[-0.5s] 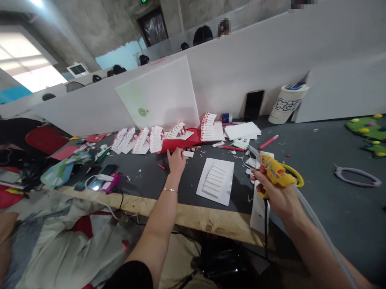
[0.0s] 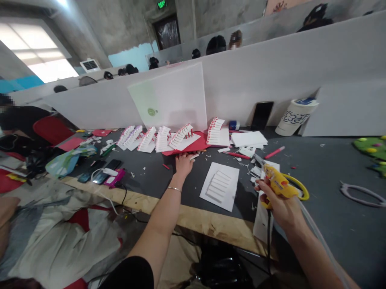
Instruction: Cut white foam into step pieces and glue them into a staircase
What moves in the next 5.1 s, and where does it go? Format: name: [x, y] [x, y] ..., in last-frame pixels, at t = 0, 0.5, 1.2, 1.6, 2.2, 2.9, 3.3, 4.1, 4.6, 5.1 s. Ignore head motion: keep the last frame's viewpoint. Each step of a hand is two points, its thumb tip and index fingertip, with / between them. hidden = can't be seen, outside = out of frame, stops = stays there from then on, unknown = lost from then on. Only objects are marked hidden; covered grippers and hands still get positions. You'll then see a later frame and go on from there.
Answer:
yellow hot glue gun: [277, 182] [278, 182] [274, 181] [275, 181] [272, 180] [258, 182] [269, 184] [242, 194] stops
small white foam strip: [194, 157] [197, 151] [243, 180] [245, 180] [249, 185] stops
white foam step piece: hidden hidden hidden hidden hidden [228, 174] [227, 165] [234, 168] stops
left hand: [192, 161]/[193, 157] [192, 154]/[196, 150] [229, 175]/[232, 171] [218, 165]/[218, 168] [222, 173]/[220, 169] [223, 173]/[219, 171] [226, 170]/[222, 168] [231, 175]/[227, 173] stops
right hand: [256, 181]/[259, 183] [256, 181]/[259, 182] [252, 180]/[256, 182] [252, 181]/[257, 183] [252, 179]/[255, 181] [245, 182]/[243, 181] [251, 183]/[247, 184] [231, 196]/[238, 200] stops

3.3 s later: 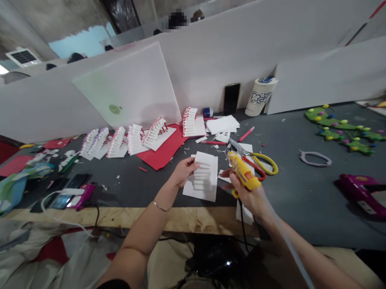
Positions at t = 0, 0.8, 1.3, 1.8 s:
yellow hot glue gun: [244, 172] [221, 186] stops
white foam step piece: [204, 159] [210, 161] stops
left hand: [203, 165]/[200, 163] [209, 169]/[205, 167] stops
right hand: [227, 174]/[225, 174] [212, 190]/[219, 193] stops

